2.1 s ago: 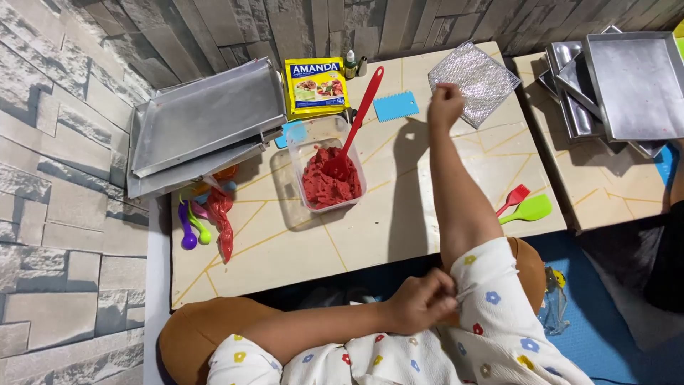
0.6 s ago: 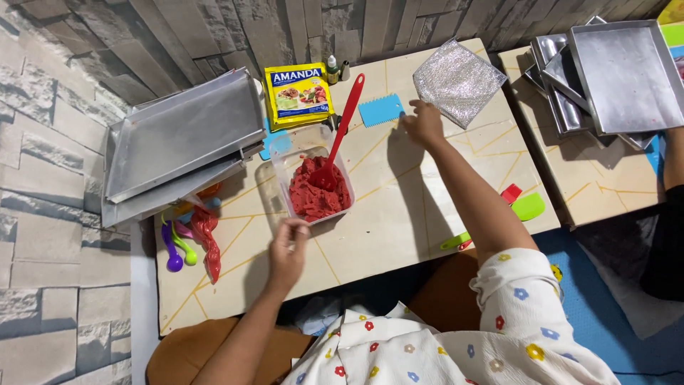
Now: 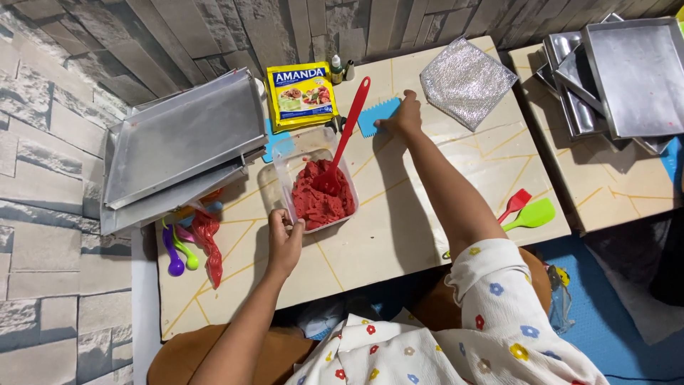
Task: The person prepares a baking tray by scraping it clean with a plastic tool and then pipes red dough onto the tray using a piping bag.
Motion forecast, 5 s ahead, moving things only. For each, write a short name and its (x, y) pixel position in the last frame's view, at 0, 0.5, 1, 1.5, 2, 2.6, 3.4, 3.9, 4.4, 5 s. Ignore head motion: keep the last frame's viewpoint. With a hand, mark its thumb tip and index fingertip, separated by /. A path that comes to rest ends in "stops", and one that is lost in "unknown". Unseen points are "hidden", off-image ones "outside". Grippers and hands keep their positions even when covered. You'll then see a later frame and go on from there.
clear plastic tub of red dough with red spatula: (316, 185) (306, 213) (297, 218) (296, 220) (297, 219) (296, 219) (296, 221) (296, 219) (295, 218) (278, 223)
blue serrated rectangular scraper: (379, 117) (369, 187) (360, 181) (364, 175) (359, 188) (350, 190) (351, 185) (352, 185) (358, 231) (344, 206)
left hand: (301, 220)/(293, 218) (277, 237)/(273, 244) (259, 234)/(262, 243) (246, 224)/(254, 228) (248, 222)/(255, 225) (250, 226)/(256, 227) (251, 225)/(256, 225) (256, 221)/(258, 221) (258, 225)/(255, 223) (244, 236)/(239, 225)
right hand: (373, 124)/(408, 92) (380, 186)/(366, 183) (369, 183)/(357, 177) (373, 179)/(361, 169) (368, 190)/(356, 182) (356, 195)/(345, 185) (357, 191)/(347, 180) (359, 190)/(348, 179) (368, 233)/(355, 225) (355, 208)/(342, 199)

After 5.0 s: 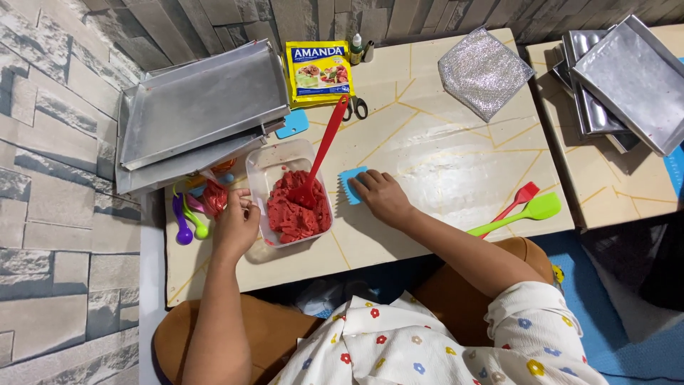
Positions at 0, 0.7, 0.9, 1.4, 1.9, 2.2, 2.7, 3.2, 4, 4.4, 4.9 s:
clear plastic tub of red dough with red spatula: (290, 196) (290, 196) (290, 195) (291, 195) (314, 189) (322, 188) (333, 188) (346, 185) stops
blue serrated rectangular scraper: (354, 185) (338, 180) (336, 177) (336, 175) (389, 150) (412, 125) (408, 130) (406, 119) (424, 137) (431, 127) (424, 121)
left hand: (254, 207)/(248, 196) (255, 208)/(249, 192) (255, 208)/(249, 193) (257, 206)/(252, 190) (283, 203)/(276, 185) (287, 198)/(281, 181) (303, 200)/(295, 176) (317, 202)/(307, 180) stops
right hand: (364, 189)/(351, 179) (350, 184)/(337, 174) (348, 181)/(335, 170) (345, 176)/(334, 168) (386, 152)/(387, 146) (412, 124)/(419, 122) (406, 130)/(413, 129) (407, 120)/(413, 121) (421, 138)/(446, 128) (435, 132)/(449, 112) (434, 127)/(431, 108)

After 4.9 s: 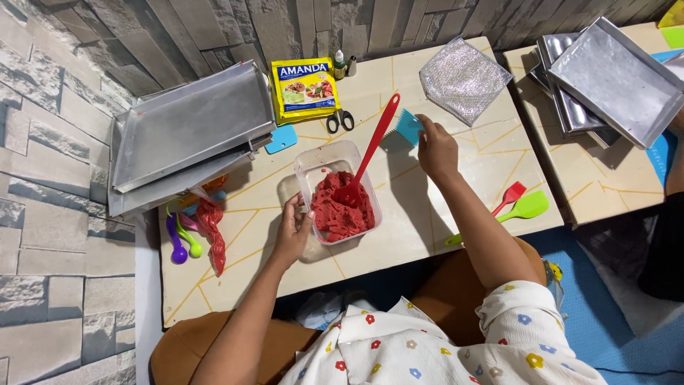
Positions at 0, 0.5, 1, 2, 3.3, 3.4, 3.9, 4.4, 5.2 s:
clear plastic tub of red dough with red spatula: (338, 195) (338, 195) (337, 193) (337, 194) (407, 127) (407, 117) (407, 115) (405, 112) (417, 98)
blue serrated rectangular scraper: (408, 127) (406, 139) (406, 128) (436, 138) (455, 144) stops
shallow rectangular metal baking tray: (192, 125) (192, 125) (192, 125) (192, 125) (192, 125) (192, 125) (190, 122) (192, 119) (360, 214)
left hand: (310, 213)/(301, 195) (311, 212)/(300, 192) (309, 212)/(299, 192) (309, 211)/(298, 190) (298, 212)/(300, 195) (293, 208)/(298, 194) (189, 178)/(195, 157) (191, 162)/(191, 150) (333, 273)/(348, 282)
right hand: (421, 133)/(416, 115) (419, 137)/(418, 132) (413, 135)/(416, 135) (440, 135)/(449, 119) (441, 124)/(441, 130) (446, 119)/(441, 120) (420, 151)/(444, 118) (420, 148)/(439, 123) (442, 141)/(455, 120)

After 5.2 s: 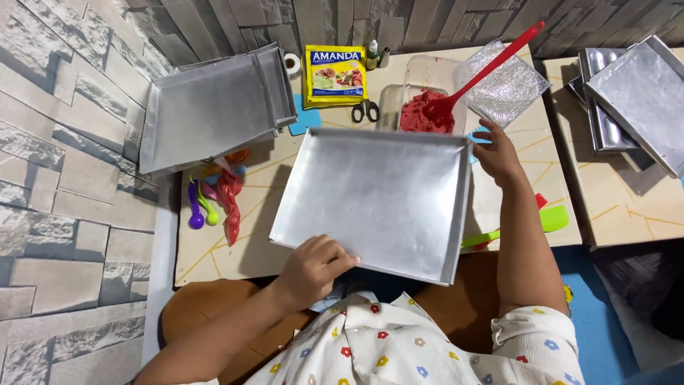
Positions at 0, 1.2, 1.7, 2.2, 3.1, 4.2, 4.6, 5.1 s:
blue curved plastic scraper: (305, 118) (305, 118) (307, 116) (314, 110) (331, 174) (367, 172) (369, 170) (366, 166)
left hand: (341, 255)/(354, 266) (350, 190)/(352, 184) (316, 131)/(292, 121) (330, 122)/(297, 86) (342, 198)/(311, 151) (306, 198)/(301, 174) (312, 213)/(307, 182) (314, 214)/(307, 182)
right hand: (466, 142)/(483, 123) (488, 118)/(488, 115) (488, 119)/(491, 116) (484, 121)/(488, 115) (365, 200)/(359, 177) (385, 181)/(373, 176) (383, 180)/(367, 169) (380, 179)/(365, 164)

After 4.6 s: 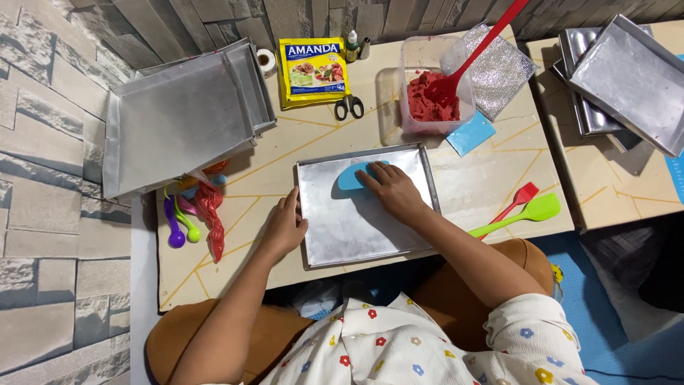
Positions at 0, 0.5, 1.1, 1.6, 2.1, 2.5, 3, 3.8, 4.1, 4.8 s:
shallow rectangular metal baking tray: (369, 205) (369, 206) (370, 203) (369, 203) (370, 203) (369, 203) (369, 202) (370, 202) (370, 203) (352, 194)
blue curved plastic scraper: (360, 175) (356, 170) (352, 175) (352, 170) (350, 171) (352, 169) (357, 168) (357, 170) (361, 166) (354, 226)
left hand: (303, 223)/(294, 189) (305, 224)/(294, 190) (305, 224)/(294, 187) (306, 224)/(295, 186) (305, 223)/(295, 186) (306, 223)/(295, 186) (306, 223)/(295, 186) (307, 223)/(296, 187) (308, 224)/(296, 187) (285, 206)/(279, 179)
right hand: (375, 182)/(357, 172) (370, 180)/(355, 166) (364, 188)/(350, 170) (364, 181)/(349, 165) (362, 184)/(347, 167) (365, 181)/(349, 165) (367, 183)/(354, 164) (370, 182)/(355, 166) (373, 175)/(357, 159) (370, 227)/(352, 221)

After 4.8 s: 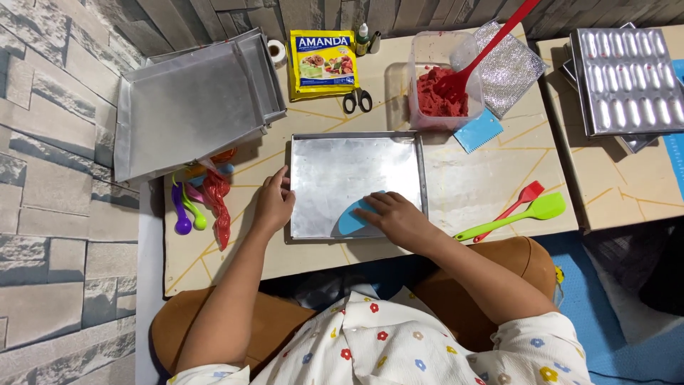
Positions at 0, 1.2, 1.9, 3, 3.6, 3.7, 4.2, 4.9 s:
shallow rectangular metal baking tray: (357, 186) (372, 191) (333, 206) (334, 206) (341, 207) stops
blue curved plastic scraper: (359, 215) (347, 222) (393, 164) (400, 148) (474, 111) (477, 113) (483, 123) (493, 105)
left hand: (291, 195)/(285, 168) (304, 204)/(300, 173) (265, 208)/(267, 173) (267, 205)/(266, 175) (274, 208)/(272, 177) (274, 208)/(271, 176) (277, 206)/(269, 178) (280, 197)/(267, 172)
right hand: (375, 217)/(356, 211) (365, 218)/(353, 220) (410, 167)/(392, 164) (419, 156)/(402, 150) (480, 113)/(487, 106) (485, 117)/(493, 109) (492, 124)/(498, 120) (497, 118)/(495, 102)

